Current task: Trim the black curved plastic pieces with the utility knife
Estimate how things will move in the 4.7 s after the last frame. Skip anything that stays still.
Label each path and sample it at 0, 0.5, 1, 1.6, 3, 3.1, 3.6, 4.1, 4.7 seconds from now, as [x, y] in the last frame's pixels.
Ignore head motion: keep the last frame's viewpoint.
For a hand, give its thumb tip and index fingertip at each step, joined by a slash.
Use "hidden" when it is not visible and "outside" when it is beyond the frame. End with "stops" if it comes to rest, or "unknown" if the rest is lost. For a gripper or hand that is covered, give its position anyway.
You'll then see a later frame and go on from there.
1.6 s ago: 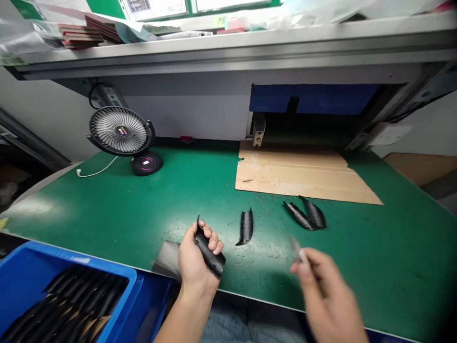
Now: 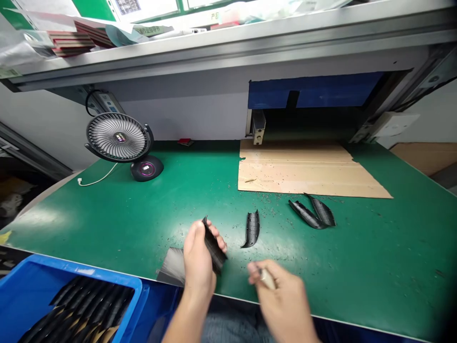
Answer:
utility knife with cream handle: [265, 276] [274, 233] [249, 284] [240, 279] [305, 240] [290, 283] [257, 270] [259, 272] [295, 279]
black curved plastic piece: [214, 248] [223, 218] stops
black curved plastic piece: [251, 230] [253, 218] [216, 249] [214, 255] [243, 226] [234, 218] stops
black curved plastic piece: [305, 214] [305, 214] [305, 214] [305, 214] [271, 228] [258, 262] [230, 252] [230, 261] [241, 259]
left hand: [207, 221]/[211, 225] [221, 211]/[211, 200] [202, 212]/[210, 217] [200, 215]/[210, 231] [237, 211]/[239, 212] [256, 220]/[260, 227] [201, 218]/[203, 249] [198, 224]/[205, 261] [220, 220]/[221, 247]
right hand: [256, 265]/[254, 275] [277, 234]/[258, 227] [259, 293]/[245, 267] [249, 283]/[243, 292] [295, 238]/[280, 241] [292, 264]/[266, 268] [262, 278]/[246, 267] [264, 282]/[250, 272] [269, 274]/[266, 258]

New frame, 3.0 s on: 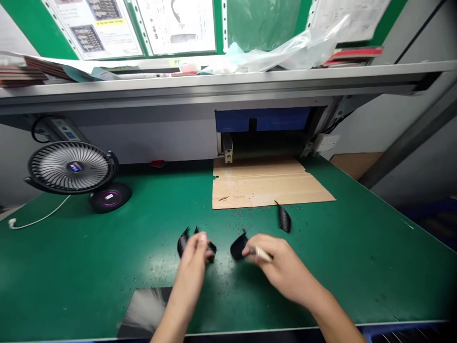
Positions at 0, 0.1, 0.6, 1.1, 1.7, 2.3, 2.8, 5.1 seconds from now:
utility knife with cream handle: [261, 253] [247, 300] [222, 295] [225, 296] [251, 296] [294, 224] [246, 308] [269, 305]
black curved plastic piece: [210, 249] [201, 243] stops
black curved plastic piece: [239, 246] [226, 284] [197, 281] [195, 292] [209, 285] [265, 244] stops
black curved plastic piece: [283, 217] [283, 217] [283, 217] [283, 217] [283, 217] [282, 214] [215, 269] [187, 282]
left hand: [204, 234]/[208, 234] [220, 241]/[227, 247] [163, 251]/[166, 284] [158, 258]/[165, 298] [184, 248]/[185, 277] [249, 270]/[239, 259] [203, 240]/[204, 248] [153, 256]/[154, 282]
right hand: [257, 252]/[245, 258] [253, 279]/[230, 290] [227, 301]/[214, 293] [230, 304]/[218, 297] [232, 295]/[231, 278] [290, 224]/[293, 231] [236, 296]/[227, 295] [242, 288]/[235, 301]

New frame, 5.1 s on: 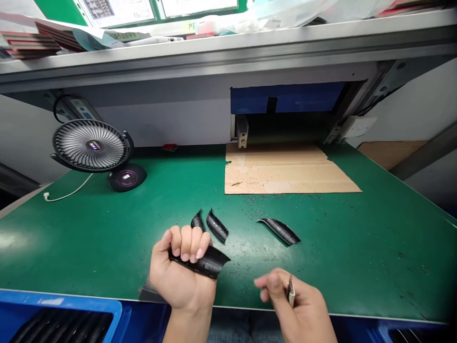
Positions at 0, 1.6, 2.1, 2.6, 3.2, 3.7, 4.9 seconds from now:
utility knife with cream handle: [291, 292] [328, 259] stops
black curved plastic piece: [217, 226] [196, 329] [126, 296] [142, 312] [153, 292] [141, 300] [150, 305]
black curved plastic piece: [204, 260] [268, 243] stops
left hand: [173, 232]/[173, 257] [211, 331]/[213, 324] [91, 281]/[110, 266] [92, 290]/[108, 275] [98, 285]/[115, 273] [100, 285]/[116, 274] [103, 281]/[118, 272]

